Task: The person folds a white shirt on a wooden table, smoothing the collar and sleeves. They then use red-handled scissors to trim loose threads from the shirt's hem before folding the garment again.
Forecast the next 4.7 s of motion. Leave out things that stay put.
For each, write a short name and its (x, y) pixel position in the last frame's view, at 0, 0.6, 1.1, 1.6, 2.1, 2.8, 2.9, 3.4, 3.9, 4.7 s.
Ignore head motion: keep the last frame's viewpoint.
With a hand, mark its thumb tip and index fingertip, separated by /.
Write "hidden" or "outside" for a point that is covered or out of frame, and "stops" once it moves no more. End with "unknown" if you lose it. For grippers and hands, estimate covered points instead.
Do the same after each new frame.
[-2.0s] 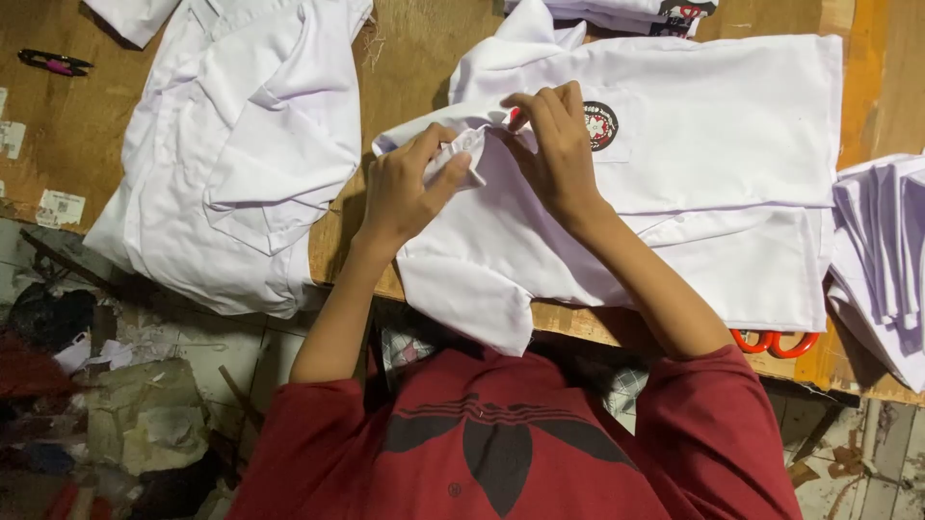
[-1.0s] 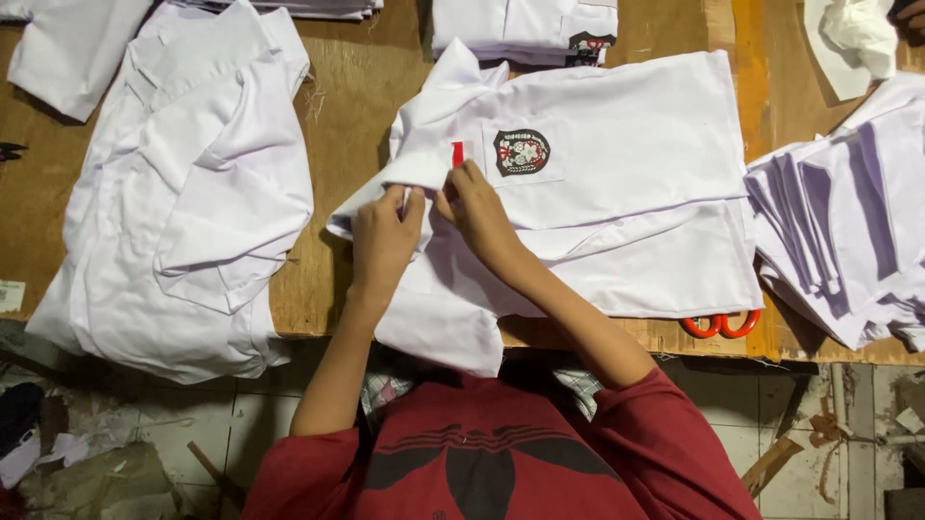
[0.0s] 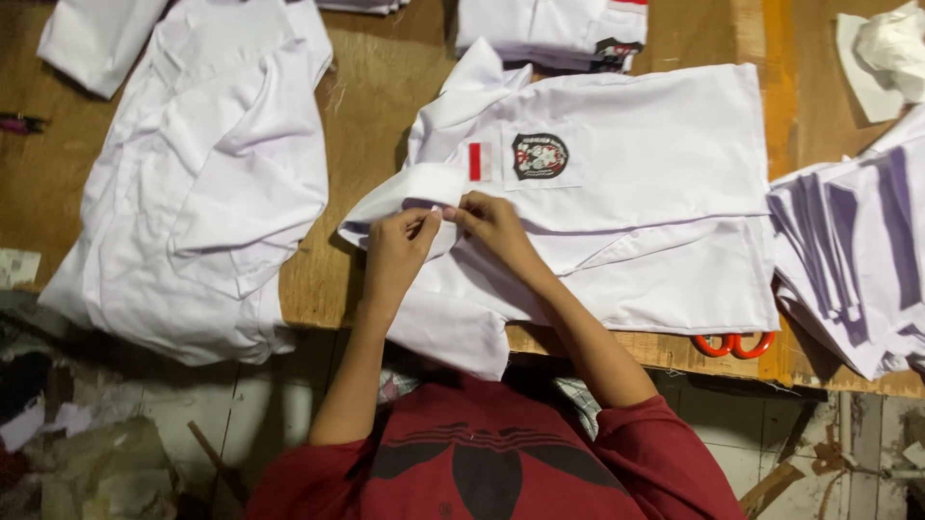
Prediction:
left hand: (435, 214)/(439, 218) (429, 220)/(438, 214) (433, 213)/(440, 205) (434, 209)/(450, 224) (442, 213)/(453, 197) (458, 176)/(480, 181) (466, 173)/(481, 185) (460, 171)/(478, 178) stops
right hand: (447, 215)/(453, 219) (444, 203)/(444, 207) (442, 203)/(444, 202) (446, 213)/(455, 208) (449, 204)/(466, 207) (487, 195)/(499, 197) (490, 195)/(502, 204) (492, 188)/(495, 185) (495, 192)/(492, 205) (495, 190)/(491, 211)

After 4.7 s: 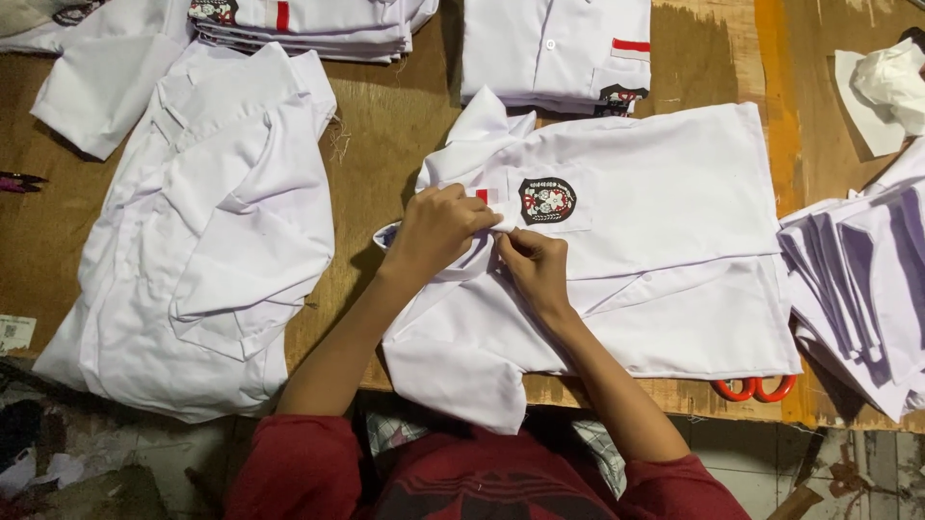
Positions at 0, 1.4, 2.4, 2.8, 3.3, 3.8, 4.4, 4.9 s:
left hand: (470, 218)/(482, 227) (487, 221)/(495, 226) (486, 224)/(495, 232) (484, 218)/(496, 229) (487, 217)/(500, 223) (485, 208)/(492, 221) (502, 216)/(505, 225) (486, 196)/(489, 204)
right hand: (503, 235)/(500, 256) (501, 239)/(505, 260) (507, 233)/(515, 237) (507, 234)/(512, 238) (510, 229)/(515, 232) (510, 228)/(515, 229) (516, 229)/(518, 230) (516, 225)/(505, 216)

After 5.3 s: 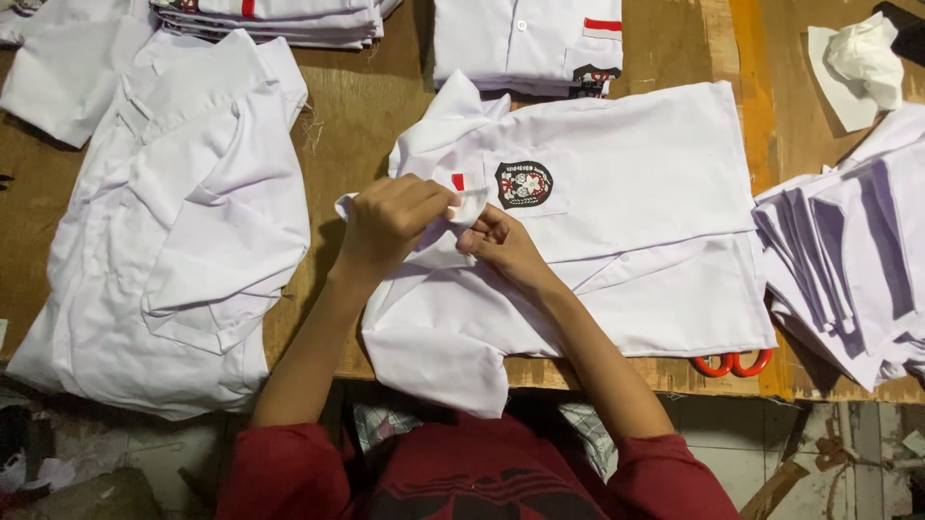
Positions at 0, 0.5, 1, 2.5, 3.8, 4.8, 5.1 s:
white short-sleeved shirt with pocket badge: (561, 237) (555, 243) (546, 248) (528, 249) (540, 248) (550, 253) (548, 253)
left hand: (454, 198)/(442, 215) (388, 192)/(375, 185) (390, 261)/(396, 253) (336, 280)/(321, 296) (346, 186)/(332, 179) (336, 173)/(346, 170) (316, 181)/(350, 172)
right hand: (451, 242)/(448, 209) (437, 208)/(434, 196) (384, 225)/(370, 196) (330, 192)/(331, 188) (419, 342)/(399, 296) (353, 271)/(357, 271) (335, 283)/(361, 275)

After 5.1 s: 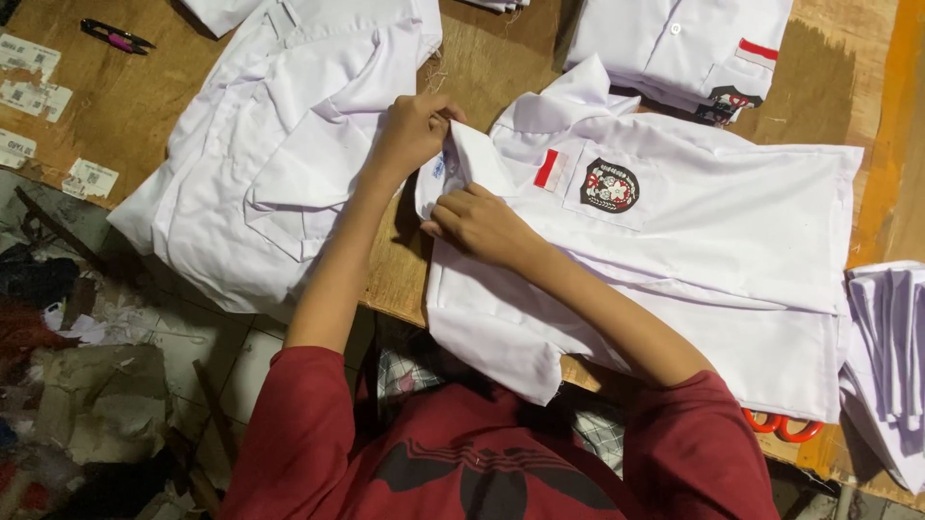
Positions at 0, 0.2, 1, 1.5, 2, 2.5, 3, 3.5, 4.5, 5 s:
left hand: (428, 124)/(462, 125) (441, 134)/(469, 127) (464, 135)/(478, 119) (458, 121)/(463, 127) (466, 119)/(476, 111) (453, 148)/(440, 137) (428, 154)/(417, 184) (431, 140)/(422, 140) (441, 130)/(441, 162) (411, 222)/(405, 212)
right hand: (423, 224)/(447, 224) (465, 175)/(464, 159) (494, 149)/(487, 151) (489, 157)/(480, 157) (425, 222)/(436, 217) (411, 216)/(423, 213) (456, 120)/(476, 151) (464, 111)/(474, 137) (466, 189)/(458, 178) (436, 204)/(449, 199)

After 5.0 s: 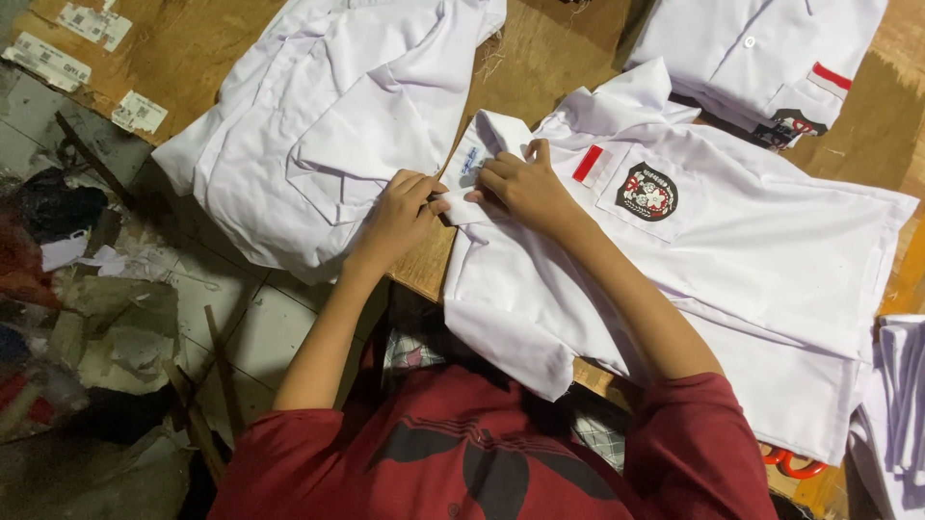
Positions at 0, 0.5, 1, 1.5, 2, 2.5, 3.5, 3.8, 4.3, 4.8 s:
left hand: (449, 203)/(444, 192) (450, 198)/(440, 184) (446, 187)/(451, 183) (515, 122)/(500, 152) (503, 122)/(497, 133) (490, 105)/(487, 129) (479, 172)/(477, 136) (477, 166)/(479, 126) (475, 182)/(471, 158) (497, 126)/(493, 135)
right hand: (476, 189)/(489, 186) (485, 189)/(477, 157) (484, 232)/(475, 206) (502, 193)/(506, 161) (498, 197)/(500, 166) (503, 163)/(507, 133) (506, 128)/(500, 126) (506, 122)/(501, 118) (507, 127)/(498, 119) (484, 201)/(497, 156)

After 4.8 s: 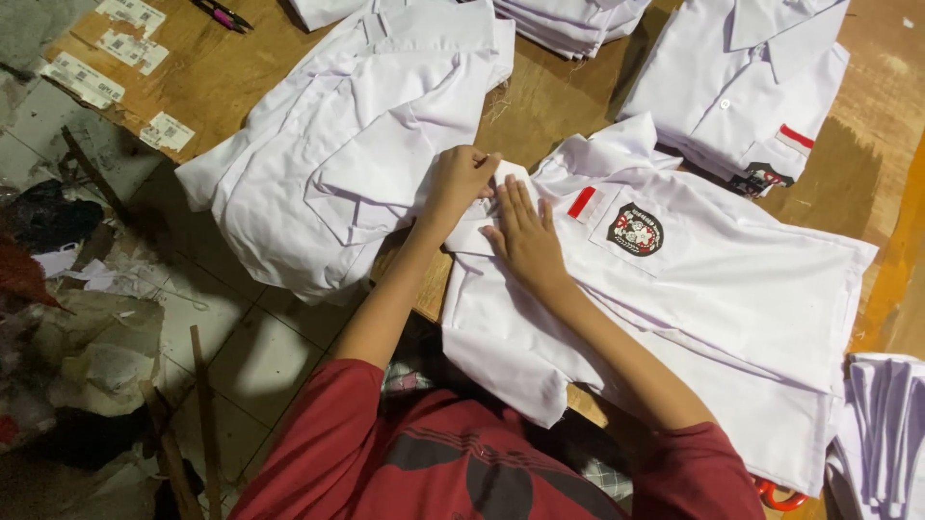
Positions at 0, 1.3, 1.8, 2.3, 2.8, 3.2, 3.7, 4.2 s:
left hand: (501, 160)/(496, 168) (460, 219)/(461, 208) (486, 218)/(484, 208) (525, 199)/(501, 204) (543, 278)/(531, 253) (544, 330)/(573, 305) (521, 328)/(541, 317) (550, 302)/(556, 256)
right hand: (487, 226)/(501, 186) (475, 254)/(465, 229) (549, 259)/(550, 234) (614, 262)/(607, 255) (631, 283)/(637, 273) (688, 317)/(682, 309) (693, 342)/(736, 361) (753, 344)/(783, 368)

